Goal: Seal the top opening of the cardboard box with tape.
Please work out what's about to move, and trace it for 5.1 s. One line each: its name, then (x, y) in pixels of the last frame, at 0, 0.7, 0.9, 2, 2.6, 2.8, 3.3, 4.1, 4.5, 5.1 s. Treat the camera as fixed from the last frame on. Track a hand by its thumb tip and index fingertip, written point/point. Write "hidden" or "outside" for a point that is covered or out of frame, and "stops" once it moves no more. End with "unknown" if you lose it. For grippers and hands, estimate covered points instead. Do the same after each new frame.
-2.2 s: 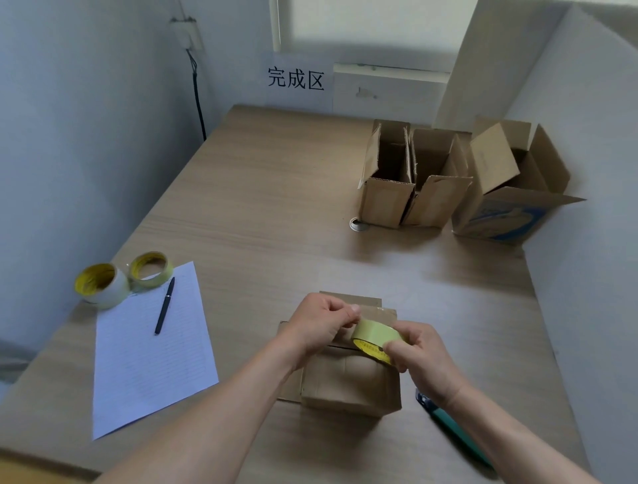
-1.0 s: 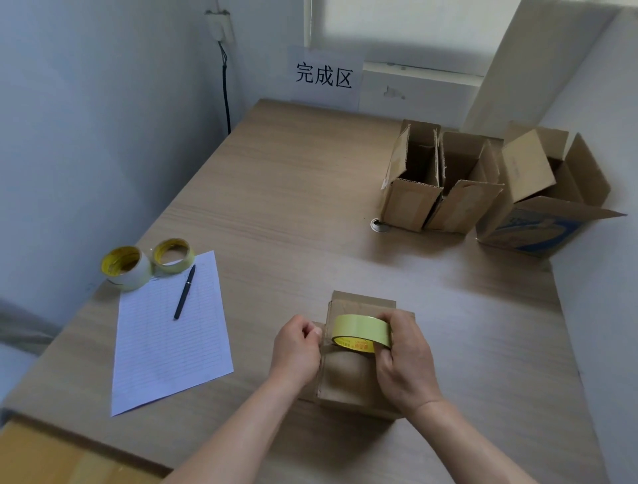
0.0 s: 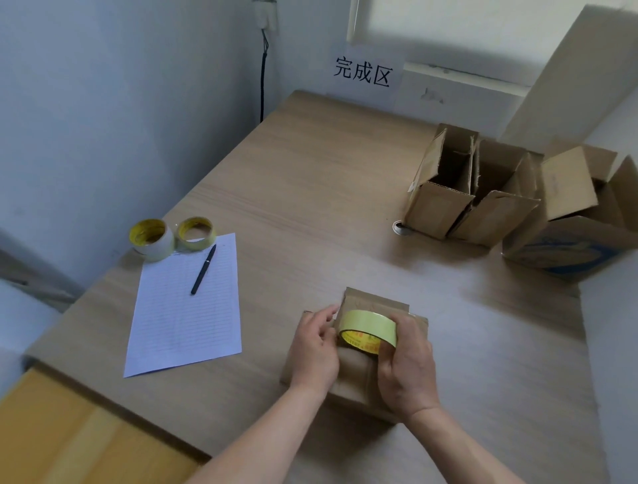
small brown cardboard box: (363, 365) (371, 367) (373, 366) (382, 361) (388, 348) (385, 348) (365, 318) (363, 311) (360, 316) (359, 317)
yellowish tape roll: (367, 331) (415, 341) (445, 360) (451, 380) (456, 406) (452, 406) (360, 397) (357, 384) (351, 391) (349, 397)
green utility knife: (486, 459) (486, 459) (486, 459) (486, 459) (486, 459) (486, 459) (486, 459) (486, 459) (481, 457) (473, 455)
left hand: (329, 329)/(336, 309) (376, 382)/(353, 309) (378, 377)/(352, 307) (377, 378)/(367, 309) (394, 364)/(384, 304) (408, 428)/(398, 337) (361, 317)/(367, 282) (368, 394)/(347, 373) (364, 386)/(348, 371) (352, 369)/(349, 375)
right hand: (383, 344)/(381, 319) (422, 320)/(429, 339) (430, 342)/(454, 354) (430, 368)/(454, 376) (425, 374)/(415, 323) (421, 374)/(417, 321) (359, 353)/(394, 326) (354, 344)/(393, 324) (353, 345)/(393, 322) (459, 432)/(464, 405)

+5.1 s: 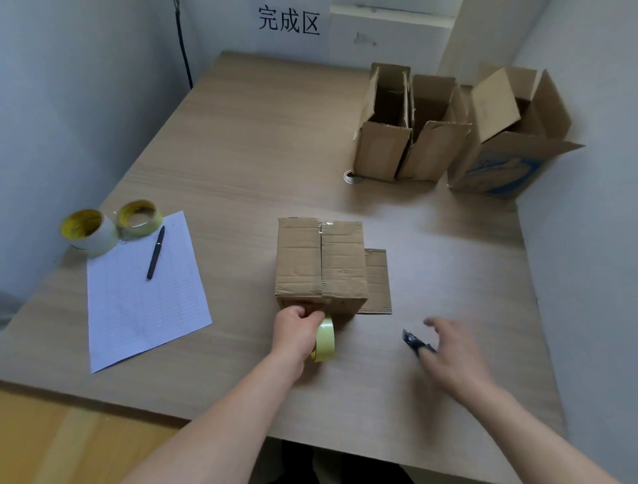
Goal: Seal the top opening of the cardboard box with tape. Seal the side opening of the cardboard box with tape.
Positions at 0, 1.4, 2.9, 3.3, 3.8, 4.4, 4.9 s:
yellowish tape roll: (322, 338) (314, 338) (302, 331) (343, 343) (379, 347) (355, 329) (368, 292)
green utility knife: (434, 357) (356, 315) (441, 366) stops
left hand: (321, 313)/(319, 320) (315, 306)/(303, 315) (302, 307)/(308, 304) (330, 313)/(344, 315) (286, 312)/(299, 317) (310, 302)/(314, 309) (275, 291)/(277, 299)
right hand: (423, 345)/(426, 322) (359, 319)/(352, 306) (301, 340)/(306, 303) (337, 334)/(328, 312) (347, 313)/(352, 326) (322, 306)/(323, 309) (345, 295)/(350, 272)

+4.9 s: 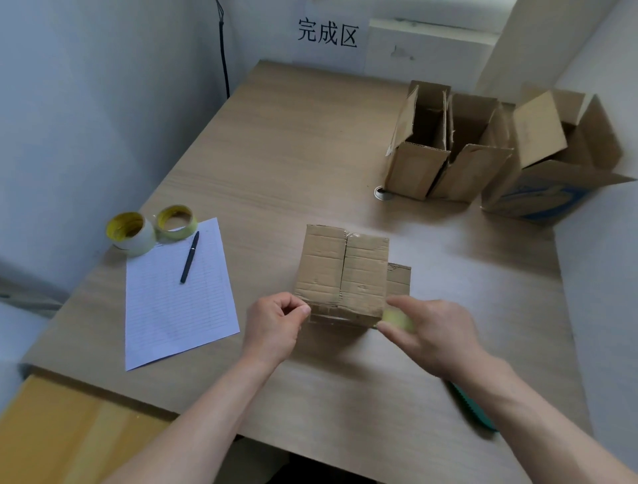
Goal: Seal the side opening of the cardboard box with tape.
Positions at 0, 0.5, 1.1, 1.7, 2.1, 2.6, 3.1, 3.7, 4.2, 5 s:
yellowish tape roll: (401, 319) (393, 315) (387, 309) (393, 306) (409, 306) (423, 277) (430, 275) (429, 274) (429, 275) (440, 283)
green utility knife: (471, 403) (471, 403) (471, 403) (471, 403) (471, 403) (471, 403) (459, 377) (418, 345) (441, 361) (479, 387)
left hand: (306, 309)/(309, 318) (294, 299)/(298, 308) (295, 283)/(286, 278) (366, 312)/(394, 269) (387, 318)/(385, 281) (403, 287)/(413, 282) (412, 291)/(415, 286) (414, 287)/(415, 283) (413, 287)/(414, 281) (399, 310)/(398, 277)
right hand: (377, 321)/(382, 296) (377, 310)/(388, 285) (367, 298)/(371, 270) (368, 304)/(377, 277) (404, 316)/(400, 298) (412, 295)/(425, 284) (457, 386)/(448, 367) (412, 347)/(407, 330) (435, 308)/(455, 275) (417, 293)/(413, 293)

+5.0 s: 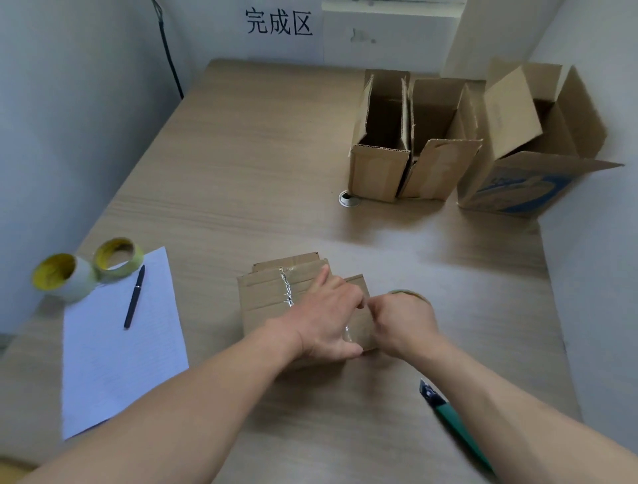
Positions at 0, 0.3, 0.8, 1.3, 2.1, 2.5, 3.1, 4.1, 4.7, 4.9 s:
small brown cardboard box: (294, 311) (296, 310) (294, 321) (306, 303) (295, 290) (302, 289) (302, 278) stops
yellowish tape roll: (407, 307) (416, 301) (382, 292) (371, 312) (417, 331) (380, 358) (348, 383) (377, 273) (373, 280) (372, 283)
left hand: (360, 345)/(359, 305) (355, 318)/(363, 298) (277, 307)/(251, 277) (291, 297)/(269, 263) (286, 309)/(325, 258) (300, 326)/(333, 287) (318, 342)/(318, 358) (260, 308)/(252, 337) (338, 302)/(346, 244) (344, 291)/(359, 247)
right hand: (382, 321)/(378, 320) (413, 312)/(415, 313) (375, 287)/(378, 297) (367, 297)/(367, 305) (416, 305)/(419, 322) (372, 329)/(377, 339) (327, 365)/(327, 357) (350, 268)/(348, 244) (350, 280)/(342, 260) (356, 288)/(353, 258)

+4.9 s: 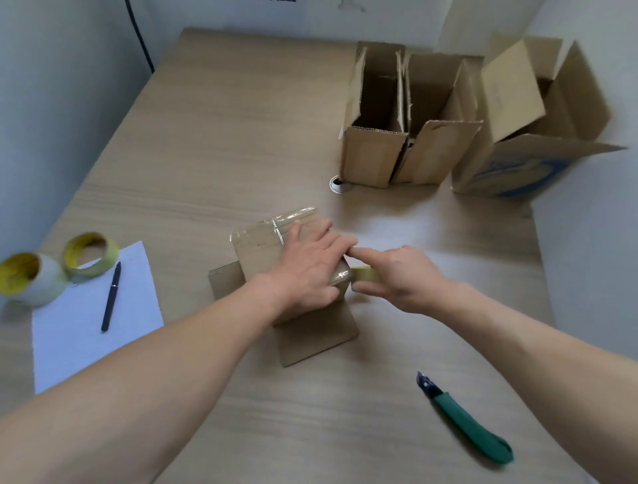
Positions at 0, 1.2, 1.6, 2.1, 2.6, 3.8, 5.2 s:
small brown cardboard box: (291, 267) (293, 285) (292, 287) (293, 285) (292, 284) (294, 285) (287, 298)
yellowish tape roll: (369, 276) (399, 283) (402, 284) (402, 281) (401, 279) hidden (448, 406)
green utility knife: (465, 420) (448, 417) (395, 358) (385, 343) (445, 390) stops
left hand: (340, 286)/(354, 238) (369, 293)/(374, 292) (374, 292)/(379, 288) (375, 289)/(379, 287) (375, 286)/(380, 284) (355, 303)/(361, 277) (350, 296)/(373, 275)
right hand: (352, 283)/(348, 250) (444, 428)/(447, 411) (390, 364)/(384, 339) (380, 348)/(377, 326) (414, 342)/(427, 314) (374, 289)/(372, 292) (433, 446)/(423, 422)

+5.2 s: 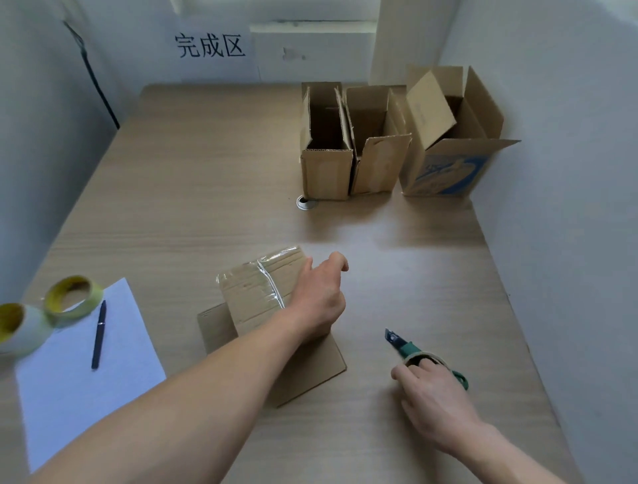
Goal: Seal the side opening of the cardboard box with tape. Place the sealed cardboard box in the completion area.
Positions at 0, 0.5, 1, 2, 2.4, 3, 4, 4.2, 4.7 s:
small brown cardboard box: (271, 304) (271, 300) (275, 296) (279, 297) (276, 296) (281, 298) (292, 299) (279, 296) (283, 283)
yellowish tape roll: (427, 373) (416, 384) stops
left hand: (326, 290)/(343, 269) (262, 304)/(239, 284) (279, 326)/(249, 295) (240, 266)/(227, 253) (257, 306)/(214, 291) (249, 313)/(253, 289) (227, 300)/(239, 302) (222, 292)/(232, 294) (231, 285)/(245, 288)
right hand: (421, 414)/(409, 393) (296, 289)/(301, 260) (298, 317)/(296, 276) (288, 260)/(287, 236) (293, 257)/(295, 233) (305, 245)/(304, 250) (320, 300)/(334, 268) (301, 343)/(317, 265) (346, 272)/(343, 289)

